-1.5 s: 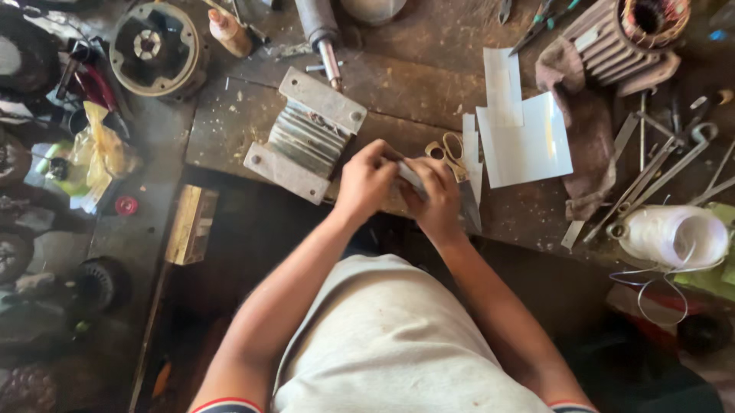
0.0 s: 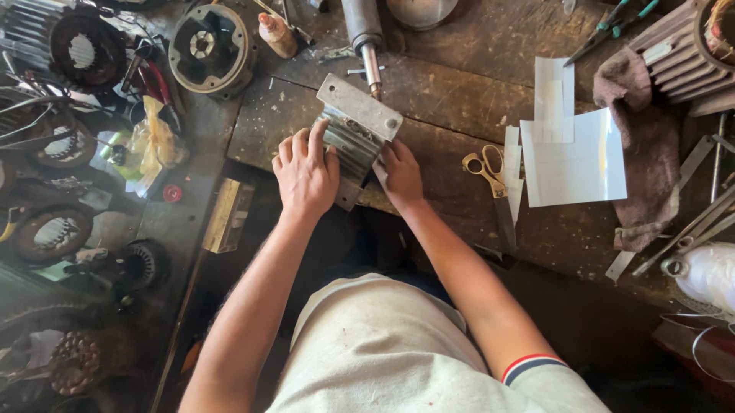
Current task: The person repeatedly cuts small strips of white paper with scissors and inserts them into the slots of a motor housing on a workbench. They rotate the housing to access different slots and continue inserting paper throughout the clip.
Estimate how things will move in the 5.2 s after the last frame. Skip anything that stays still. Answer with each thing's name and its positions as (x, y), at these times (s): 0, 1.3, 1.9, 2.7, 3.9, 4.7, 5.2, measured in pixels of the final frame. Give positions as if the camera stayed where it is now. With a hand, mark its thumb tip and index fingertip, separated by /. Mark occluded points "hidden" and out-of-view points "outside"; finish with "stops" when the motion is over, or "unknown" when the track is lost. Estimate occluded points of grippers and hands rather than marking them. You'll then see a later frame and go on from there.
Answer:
grey finned motor housing: (350, 138) (365, 144) (371, 147) (361, 141) (330, 123) (326, 140) (267, 115)
small white paper strip: (380, 158) (318, 122) (320, 121) hidden hidden hidden hidden
left hand: (333, 152)/(323, 122) (309, 131)/(311, 119) (313, 128)/(315, 125) (282, 94)/(284, 81) (328, 61)/(321, 53) (372, 208)/(388, 183) (243, 124)/(236, 128)
right hand: (376, 165)/(382, 156) (418, 153)/(402, 151) (433, 155)/(416, 155) (432, 181)/(441, 166) (460, 202)/(458, 197) stops

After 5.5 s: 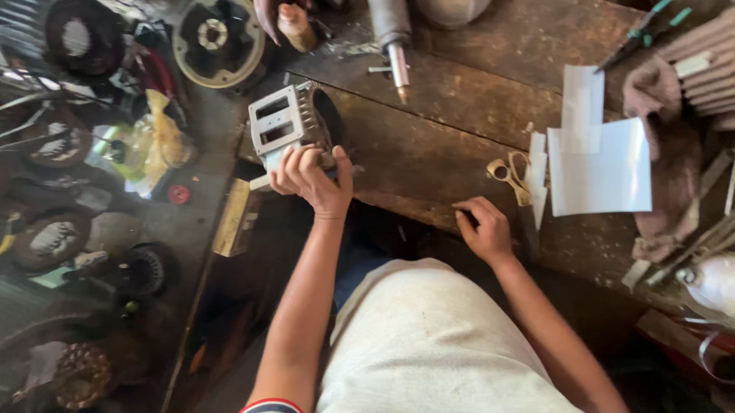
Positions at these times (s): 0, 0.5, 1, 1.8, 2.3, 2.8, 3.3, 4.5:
grey finned motor housing: (293, 132) (339, 115) (339, 128) (346, 135) stops
small white paper strip: (537, 147) (537, 147) (537, 148) (479, 270) (489, 281) (493, 284) (472, 243) (471, 264)
left hand: (337, 146)/(318, 148) (330, 154)/(322, 152) (356, 165)/(343, 158) (482, 266)/(487, 255) (500, 277)/(500, 269) (499, 278)/(495, 266) (470, 254)/(467, 216) (479, 249)/(473, 242)
right hand: (459, 212)/(457, 206) (515, 190)/(514, 186) (538, 159)/(544, 134) (502, 279)/(504, 269) (511, 278)/(521, 277) (507, 273)/(514, 264) (493, 245)/(497, 229) (488, 254)/(497, 248)

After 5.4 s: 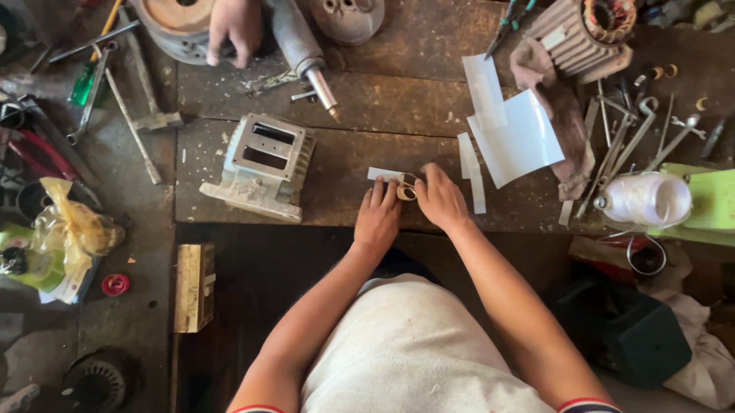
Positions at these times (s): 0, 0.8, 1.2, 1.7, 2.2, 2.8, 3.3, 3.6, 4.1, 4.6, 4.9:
brass-handled scissors: (413, 192) (410, 184) (401, 184) (428, 179) (427, 181) (417, 180) (406, 195) stops
wooden drawer: hidden hidden hidden hidden hidden hidden (321, 250) (324, 251) (312, 267) stops
left hand: (394, 211)/(398, 189) (389, 209)/(394, 182) (385, 207)/(393, 183) (401, 215)/(403, 188) (403, 214)/(407, 189) (398, 226)/(400, 200) (332, 269)/(330, 260) (332, 246)/(326, 236) (339, 309)/(329, 296) (344, 260)/(340, 259) (332, 258)/(330, 256)
right hand: (419, 183)/(425, 175) (408, 184)/(419, 177) (404, 186)/(410, 183) (425, 183)/(430, 180) (423, 185)/(425, 183) (409, 182)/(422, 179) (390, 182)/(402, 185) stops

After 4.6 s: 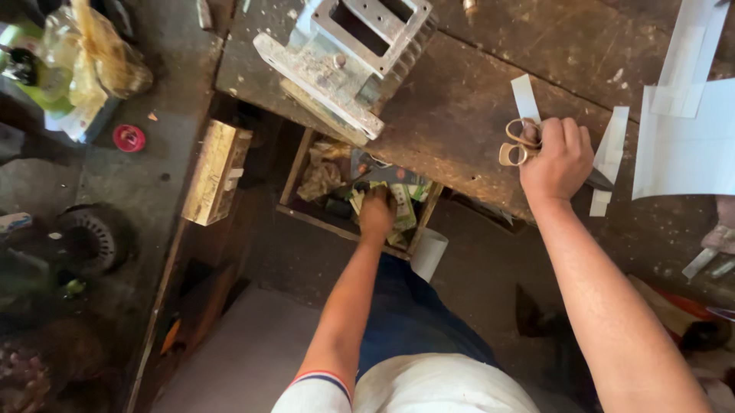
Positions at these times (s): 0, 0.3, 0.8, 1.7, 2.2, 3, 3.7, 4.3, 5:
brass-handled scissors: (536, 150) (530, 152) (529, 155) (533, 156) (534, 149) (562, 153) (556, 146) (571, 132) (568, 138)
flat wooden case: hidden hidden hidden hidden (384, 214) outside outside outside outside
small white paper strip: (525, 99) (525, 99) (525, 99) (525, 99) (525, 99) (525, 99) (525, 99) (507, 103) (493, 111)
left hand: (392, 199)/(388, 195) (379, 190)/(378, 187) (393, 151)/(393, 149) (391, 157)/(385, 149) (376, 232)/(369, 218) outside outside (513, 162)/(552, 118) (514, 165)/(544, 131)
right hand: (532, 126)/(543, 141) (525, 130)/(539, 142) (521, 130)/(536, 142) (527, 131)/(539, 143) (529, 123)/(543, 136) (555, 128)/(569, 140) (549, 122)/(565, 135) (556, 138)/(600, 121) (561, 133)/(572, 135)

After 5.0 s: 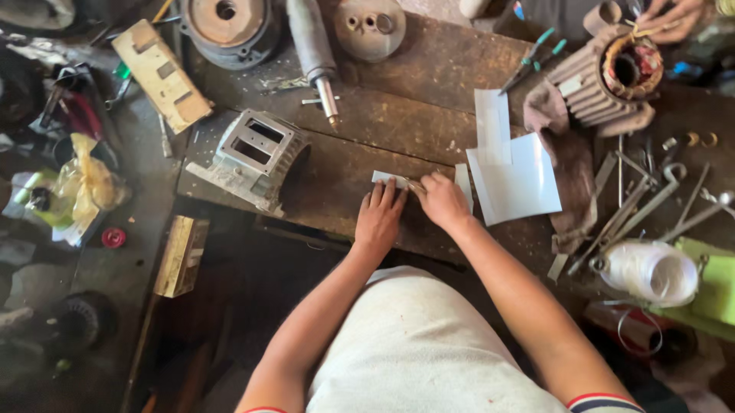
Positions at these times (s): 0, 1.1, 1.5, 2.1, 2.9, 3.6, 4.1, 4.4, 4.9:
grey finned motor housing: (253, 158) (253, 158) (253, 158) (253, 158) (253, 158) (232, 154) (241, 147) stops
brass-handled scissors: (420, 188) (484, 238) (461, 216) (416, 211) (418, 203) (419, 181) stops
small white paper strip: (389, 180) (428, 222) (414, 211) (395, 196) (349, 197) (300, 197) (272, 177) stops
left hand: (394, 213)/(404, 188) (431, 224)/(427, 221) (407, 204)/(408, 199) (393, 231)/(402, 208) (389, 221)/(401, 210) (234, 175)/(234, 167) (223, 145)/(213, 122) stops
right hand: (414, 186)/(423, 186) (441, 220)/(441, 215) (442, 215)/(453, 205) (423, 207)/(424, 204) (422, 214)/(431, 197) (287, 198)/(291, 185) (263, 176)/(266, 168) stops

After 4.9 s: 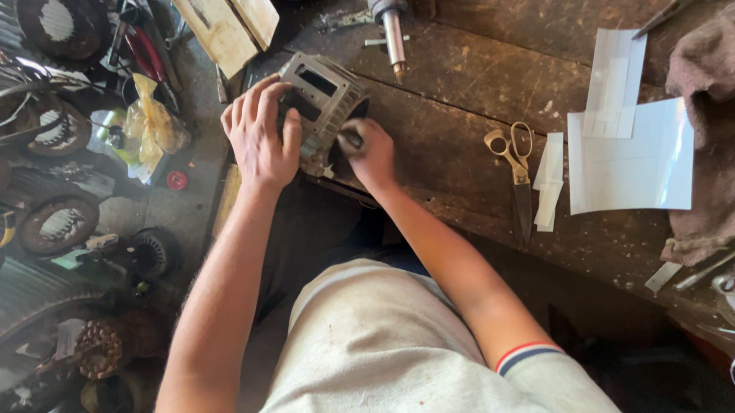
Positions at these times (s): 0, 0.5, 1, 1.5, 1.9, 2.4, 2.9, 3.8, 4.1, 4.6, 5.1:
grey finned motor housing: (316, 109) (317, 108) (314, 113) (309, 112) (315, 117) (300, 152) stops
small white paper strip: (547, 206) (547, 206) (547, 206) (547, 206) (556, 211) (565, 236) (517, 249) (481, 263) (492, 256) (482, 243) (470, 247)
left hand: (296, 112)/(287, 85) (297, 115)/(287, 86) (274, 92)/(262, 76) (256, 86)/(287, 100) (267, 121)/(280, 107) (361, 233)/(363, 222) (510, 262)/(520, 251) (478, 262)/(473, 253) (479, 280)/(477, 269) (464, 259)/(477, 229) (468, 251)/(466, 241)
right hand: (340, 136)/(345, 126) (340, 144)/(344, 133) (348, 155)/(347, 140) (380, 181)/(377, 166) (559, 212)/(562, 202) (576, 270)/(574, 255) (527, 285)/(534, 275) (493, 269)/(502, 262) (493, 275)/(504, 274) (498, 260)/(520, 240) (474, 268)/(482, 266)

